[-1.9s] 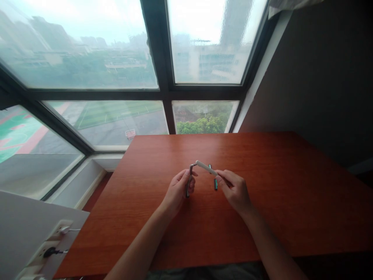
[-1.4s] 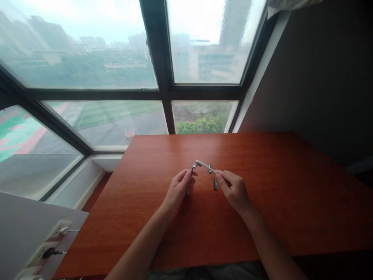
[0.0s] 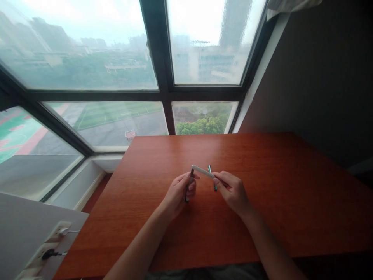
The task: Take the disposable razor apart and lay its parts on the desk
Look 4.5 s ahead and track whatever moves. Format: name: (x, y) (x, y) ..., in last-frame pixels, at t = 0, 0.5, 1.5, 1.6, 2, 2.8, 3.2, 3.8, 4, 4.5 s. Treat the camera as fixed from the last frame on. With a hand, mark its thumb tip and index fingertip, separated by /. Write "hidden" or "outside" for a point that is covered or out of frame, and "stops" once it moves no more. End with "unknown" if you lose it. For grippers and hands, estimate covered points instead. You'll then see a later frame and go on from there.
white toothbrush: (211, 175) (213, 173) (212, 174) (213, 174) (216, 171) (214, 172) (216, 172) (214, 175) (218, 174) (237, 174)
right hand: (216, 180)/(210, 177) (218, 178)/(212, 176) (217, 179)/(211, 176) (218, 178)/(211, 175) (220, 176)/(214, 173) (217, 177)/(212, 175) (219, 175)/(213, 172) (218, 179)/(213, 174) (220, 177)/(215, 174) (238, 176)/(237, 173)

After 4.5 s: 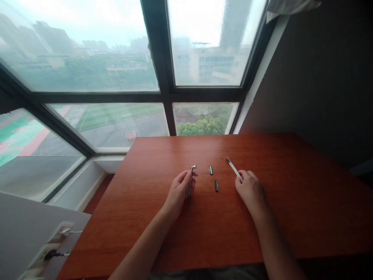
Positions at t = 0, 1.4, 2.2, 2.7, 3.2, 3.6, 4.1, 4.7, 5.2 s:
razor handle: (190, 181) (191, 181) (191, 182) (194, 186) (198, 189) (199, 189) (200, 189) (192, 183) (191, 183)
green and black razor cartridge: (216, 186) (216, 185) (210, 182) (209, 178) (211, 177) (211, 177) (211, 178) (209, 184) (207, 188)
left hand: (192, 173)/(197, 175) (192, 173)/(197, 173) (192, 173)/(197, 175) (194, 175)/(202, 185) (200, 179)/(206, 191) (202, 181)/(206, 192) (202, 182)/(206, 192) (193, 175)/(197, 183) (192, 174)/(197, 183)
right hand: (239, 177)/(238, 174) (218, 190)/(213, 181) (210, 188)/(209, 183) (214, 179)/(206, 176) (216, 181)/(209, 173) (216, 180)/(209, 173) (215, 182)/(208, 174) (208, 191)/(210, 185) (213, 182)/(211, 184)

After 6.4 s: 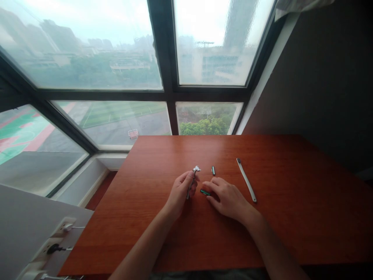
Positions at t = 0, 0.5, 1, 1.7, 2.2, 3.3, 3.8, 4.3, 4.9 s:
razor handle: (192, 182) (191, 182) (191, 182) (191, 182) (191, 183) (202, 190) stops
green and black razor cartridge: (205, 192) (204, 195) (202, 195) (209, 193) (209, 189) (214, 177) stops
left hand: (193, 172)/(198, 180) (192, 172)/(197, 180) (192, 172)/(198, 181) (192, 173)/(197, 181) (192, 172)/(198, 180) (204, 180)/(208, 192) stops
right hand: (210, 197)/(204, 190) (208, 201)/(202, 196) (206, 201)/(202, 198) (212, 199)/(213, 198) (212, 195)/(212, 191) (219, 181)/(209, 173) (218, 181)/(209, 172) stops

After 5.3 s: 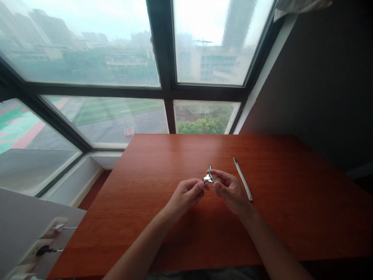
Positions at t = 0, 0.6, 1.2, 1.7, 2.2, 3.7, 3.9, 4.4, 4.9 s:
razor handle: (200, 187) (200, 187) (201, 187) (201, 185) (201, 188) (234, 176) (234, 176) (236, 176) (238, 180)
green and black razor cartridge: (211, 177) (211, 177) (211, 176) (211, 175) (197, 166) (228, 164) stops
left hand: (203, 182)/(207, 191) (203, 184)/(208, 192) (204, 183)/(208, 191) (204, 183)/(208, 187) (197, 177)/(201, 175) (204, 181)/(207, 184) stops
right hand: (214, 183)/(208, 174) (214, 184)/(208, 173) (213, 183)/(208, 173) (213, 181)/(209, 173) (204, 181)/(205, 184) (234, 177)/(238, 179) (234, 177)/(237, 179) (236, 176)/(240, 179) (214, 179)/(211, 169)

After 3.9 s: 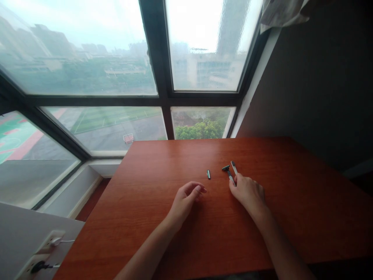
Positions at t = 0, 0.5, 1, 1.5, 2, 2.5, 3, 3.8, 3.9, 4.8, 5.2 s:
green and black razor cartridge: (209, 174) (209, 174) (209, 174) (210, 179) (251, 183) (252, 185) stops
left hand: (202, 186)/(205, 190) (203, 187)/(205, 190) (203, 187)/(205, 190) (202, 187)/(205, 190) (202, 187)/(205, 190) (202, 189)/(203, 186) (196, 193)/(202, 182) (198, 194)/(204, 186) stops
right hand: (232, 181)/(236, 183) (235, 180)/(238, 182) (213, 184)/(210, 174) (212, 183)/(212, 176) (254, 189)/(248, 181) (227, 184)/(223, 182) (199, 189)/(194, 191) (200, 189)/(195, 193) stops

